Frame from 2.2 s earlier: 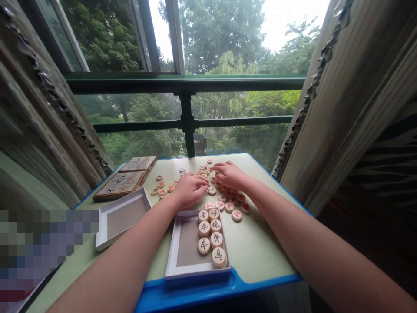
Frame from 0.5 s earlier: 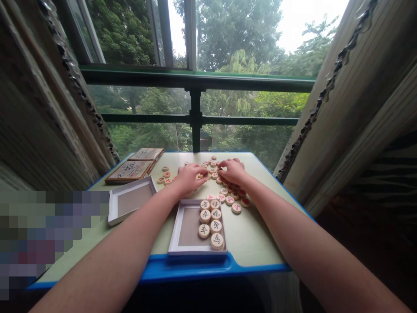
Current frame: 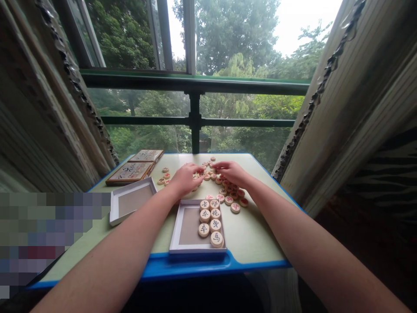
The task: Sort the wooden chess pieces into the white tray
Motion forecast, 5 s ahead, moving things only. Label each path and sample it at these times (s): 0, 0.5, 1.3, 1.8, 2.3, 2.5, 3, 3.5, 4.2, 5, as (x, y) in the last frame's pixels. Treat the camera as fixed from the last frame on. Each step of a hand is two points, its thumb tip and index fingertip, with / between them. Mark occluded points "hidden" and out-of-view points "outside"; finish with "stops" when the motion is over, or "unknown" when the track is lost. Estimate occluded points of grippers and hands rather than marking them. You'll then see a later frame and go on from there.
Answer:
round wooden chess piece: (213, 166) (214, 167) (213, 174) (199, 238) (200, 239) (199, 239) (197, 242) hidden hidden hidden
wooden chess piece with black character: hidden (201, 174) (189, 192) (188, 210) (192, 214) (193, 215) (192, 214) (191, 215) (173, 205) (175, 206)
left hand: (204, 176)/(205, 171) (204, 176)/(205, 172) (190, 198)/(192, 188) (190, 216)/(192, 207) (193, 219)/(194, 212) (195, 220)/(196, 213) (195, 219)/(196, 212) (192, 219)/(194, 213) (182, 205)/(181, 203) (181, 205)/(182, 205)
right hand: (216, 170)/(210, 167) (217, 170)/(211, 168) (212, 180)/(211, 173) (199, 255)/(202, 239) (200, 254)/(200, 242) (201, 254)/(199, 242) (201, 257)/(195, 240) (198, 264)/(192, 245) (199, 260)/(190, 249) (199, 257)/(197, 246)

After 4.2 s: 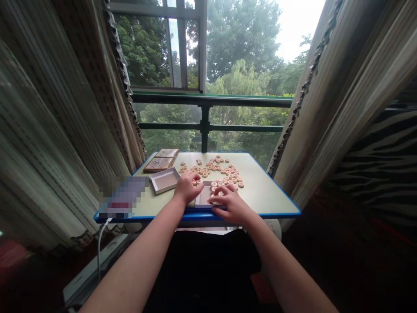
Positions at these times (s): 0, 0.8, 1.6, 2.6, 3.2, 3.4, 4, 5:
wooden chess piece with black character: (195, 183) (196, 183) (211, 195) (209, 194) hidden hidden hidden (214, 197)
left hand: (201, 182)/(200, 182) (201, 182)/(200, 182) (213, 198)/(209, 190) (214, 199)/(211, 195) stops
right hand: (214, 209)/(208, 204) (214, 207)/(212, 203) (221, 191)/(221, 189) (227, 186)/(225, 188) (227, 186)/(226, 187) (227, 186)/(226, 187) (227, 186)/(226, 187) (218, 196)/(215, 195)

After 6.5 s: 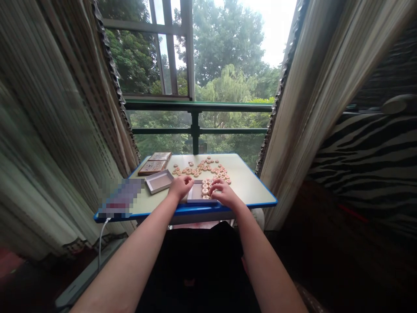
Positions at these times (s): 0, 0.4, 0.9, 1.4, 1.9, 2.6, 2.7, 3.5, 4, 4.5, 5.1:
round wooden chess piece: hidden hidden hidden hidden (209, 166) (202, 161) (203, 161) (202, 161) (203, 162) hidden hidden
left hand: (193, 179)/(192, 181) (189, 178)/(191, 179) (187, 173)/(192, 170) (189, 171)/(189, 163) (203, 167)/(204, 170) (202, 163)/(202, 164) (201, 163)/(202, 163) (201, 163)/(201, 161) (203, 164)/(202, 161) (206, 167)/(199, 151) (206, 168)/(203, 156)
right hand: (212, 194)/(210, 195) (217, 186)/(213, 188) (215, 175)/(211, 174) (208, 165)/(205, 165) (209, 167)/(207, 166) (204, 160)/(205, 160) (204, 161)/(205, 160) (203, 161)/(204, 162) stops

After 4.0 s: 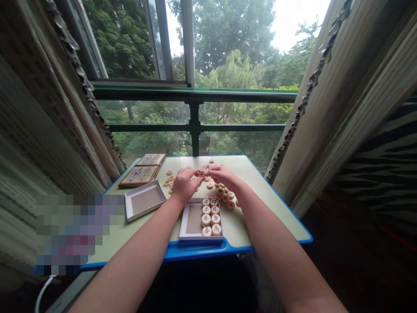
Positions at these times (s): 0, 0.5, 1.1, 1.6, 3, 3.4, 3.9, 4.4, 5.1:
wooden chess piece with black character: hidden hidden hidden (201, 174) (199, 220) (197, 223) (199, 227) hidden hidden
left hand: (203, 177)/(201, 172) (207, 181)/(197, 159) (206, 182)/(202, 165) (200, 177)/(201, 168) (197, 227)/(202, 212) (198, 227)/(203, 217) (200, 233)/(203, 225) (202, 237)/(203, 233) (198, 235)/(202, 234)
right hand: (204, 174)/(209, 177) (205, 172)/(207, 175) (205, 173)/(207, 175) (210, 170)/(212, 176) (221, 167)/(220, 174) (214, 162)/(213, 171) (223, 198)/(222, 209) (224, 200)/(222, 209) (229, 196)/(226, 205)

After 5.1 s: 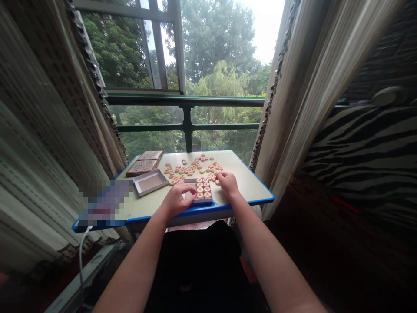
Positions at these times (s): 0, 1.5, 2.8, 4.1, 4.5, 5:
left hand: (195, 196)/(198, 196) (187, 186)/(188, 187) (184, 163)/(190, 162) (205, 166)/(207, 162) stops
right hand: (217, 173)/(215, 180) (214, 177)/(213, 184) (218, 165)/(212, 166) (207, 164)/(208, 165) stops

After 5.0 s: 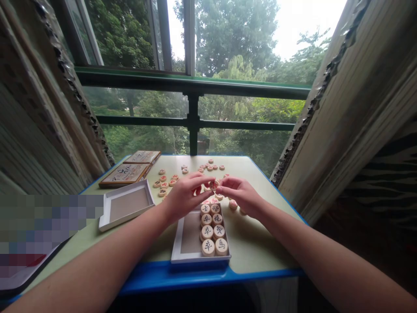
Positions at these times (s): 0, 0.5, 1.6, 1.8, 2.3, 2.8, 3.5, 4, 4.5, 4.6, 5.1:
wooden chess piece with red character: (214, 184) (218, 198) hidden hidden hidden hidden hidden hidden hidden hidden hidden
round wooden chess piece: hidden hidden hidden hidden hidden hidden (220, 199) (221, 196) (216, 188) (217, 190) (221, 196)
left hand: (212, 191)/(217, 180) (199, 191)/(200, 185) (201, 194)/(203, 190) (202, 194)/(203, 189) (203, 195)/(204, 190) (203, 195)/(204, 190) (198, 193)/(199, 191) stops
right hand: (215, 188)/(218, 191) (223, 199)/(217, 197) (217, 194)/(214, 192) (217, 199)/(213, 195) (219, 196)/(215, 195) (218, 198)/(214, 192) (222, 206)/(213, 198) (222, 200)/(215, 192) (220, 194)/(213, 185) (221, 192)/(216, 186) (224, 193)/(220, 196)

